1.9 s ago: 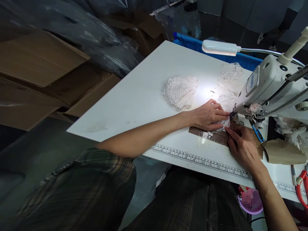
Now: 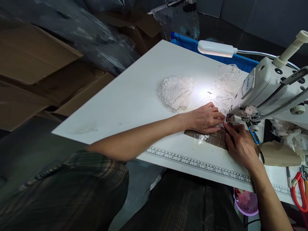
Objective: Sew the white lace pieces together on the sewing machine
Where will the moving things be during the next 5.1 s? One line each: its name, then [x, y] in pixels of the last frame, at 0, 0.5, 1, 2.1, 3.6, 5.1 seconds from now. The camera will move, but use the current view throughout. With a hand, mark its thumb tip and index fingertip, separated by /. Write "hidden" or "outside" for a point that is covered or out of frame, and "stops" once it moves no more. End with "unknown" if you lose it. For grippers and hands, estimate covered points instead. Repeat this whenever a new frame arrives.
white lace piece: [222, 113] [222, 110] [223, 108] [223, 110] [221, 105] [223, 105]
left hand: [219, 129]/[222, 125] [223, 132]/[222, 122] [222, 121]/[222, 123] [223, 123]/[221, 125] [220, 127]/[225, 120] [200, 115]/[200, 115]
right hand: [226, 133]/[222, 124] [236, 133]/[232, 123] [237, 129]/[232, 127] [229, 132]/[223, 125] [240, 136]/[239, 127] [240, 146]/[239, 135]

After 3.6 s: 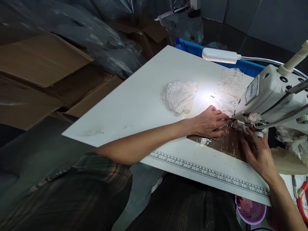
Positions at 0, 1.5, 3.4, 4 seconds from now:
white lace piece: hidden [202, 134] [216, 136] [215, 132]
left hand: [223, 131]/[228, 124] [203, 119]/[203, 119] [221, 126]/[226, 128] [224, 137]/[223, 136]
right hand: [243, 141]/[242, 132] [243, 151]/[242, 140] [232, 132]/[230, 136] [229, 140]/[223, 136]

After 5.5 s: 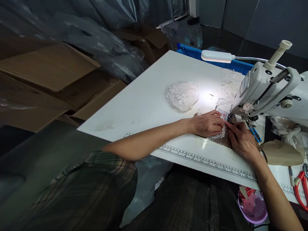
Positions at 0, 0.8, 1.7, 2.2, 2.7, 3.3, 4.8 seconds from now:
white lace piece: [216, 128] [214, 127] [215, 126] [215, 123] [216, 122] [217, 121] [218, 121]
left hand: [222, 130]/[218, 133] [222, 130]/[222, 131] [220, 129]/[221, 126] [223, 126]/[223, 125] [223, 123]/[227, 124] stops
right hand: [229, 130]/[225, 122] [232, 135]/[222, 130] [230, 138]/[221, 132] [230, 138]/[221, 130] [229, 136]/[222, 129] [230, 136]/[223, 129] [232, 134]/[225, 128]

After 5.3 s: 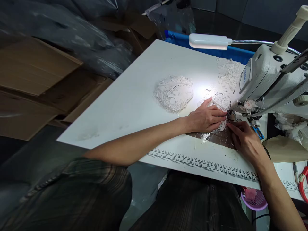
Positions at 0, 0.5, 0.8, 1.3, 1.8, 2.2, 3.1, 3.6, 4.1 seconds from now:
white lace piece: [218, 119] [217, 119] [217, 119] [217, 118] [216, 115] [216, 114] [217, 113] [216, 110] [215, 106]
left hand: [221, 122]/[226, 122] [221, 123]/[226, 122] [222, 123]/[227, 121] [222, 123]/[226, 121] [222, 122]/[225, 122] [223, 122]/[225, 122] [223, 120]/[225, 118] [225, 116]/[224, 112] [225, 120]/[225, 122]
right hand: [232, 132]/[225, 124] [230, 134]/[223, 128] [230, 134]/[223, 128] [230, 134]/[221, 127] [231, 133]/[221, 127] [232, 132]/[222, 126] [230, 131]/[223, 123] [237, 127]/[231, 116] [236, 128]/[231, 118]

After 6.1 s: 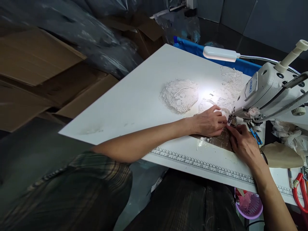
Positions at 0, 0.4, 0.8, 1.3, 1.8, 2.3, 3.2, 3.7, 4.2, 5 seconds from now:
white lace piece: [216, 108] [215, 107] [215, 105] [216, 104] [220, 103] [217, 102] stops
white lace piece: hidden hidden hidden hidden hidden [184, 98] [223, 142] [234, 145] [234, 145] [224, 132]
left hand: [222, 128]/[223, 128] [222, 129]/[223, 124] [223, 129]/[225, 122] [223, 127]/[228, 118] [224, 116]/[230, 110] [185, 91]/[185, 88] [223, 124]/[227, 123] [224, 149]/[223, 145] [222, 145]/[225, 149] [218, 109]/[217, 113]
right hand: [232, 135]/[225, 126] [231, 134]/[226, 123] [240, 124]/[235, 129] [239, 137]/[236, 130] [237, 140]/[234, 131] [236, 141]/[233, 132] [242, 138]/[235, 136] [243, 134]/[245, 133] [239, 143]/[241, 141] [225, 121]/[223, 122]

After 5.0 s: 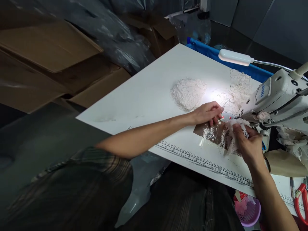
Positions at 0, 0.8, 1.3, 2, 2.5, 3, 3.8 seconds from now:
white lace piece: [229, 133] [210, 133] [219, 130] [220, 129] [221, 130] [220, 132] [221, 129]
left hand: [225, 111]/[223, 115] [221, 115]/[225, 115] [218, 134]/[224, 129] [219, 134]/[220, 135] [220, 138]/[220, 141] [218, 140]/[218, 144] [224, 137]/[222, 137]
right hand: [232, 123]/[228, 124] [215, 148]/[207, 141] [245, 130]/[235, 129] [235, 138]/[229, 134] [235, 133]/[230, 125] [230, 133]/[226, 122] [235, 139]/[227, 131]

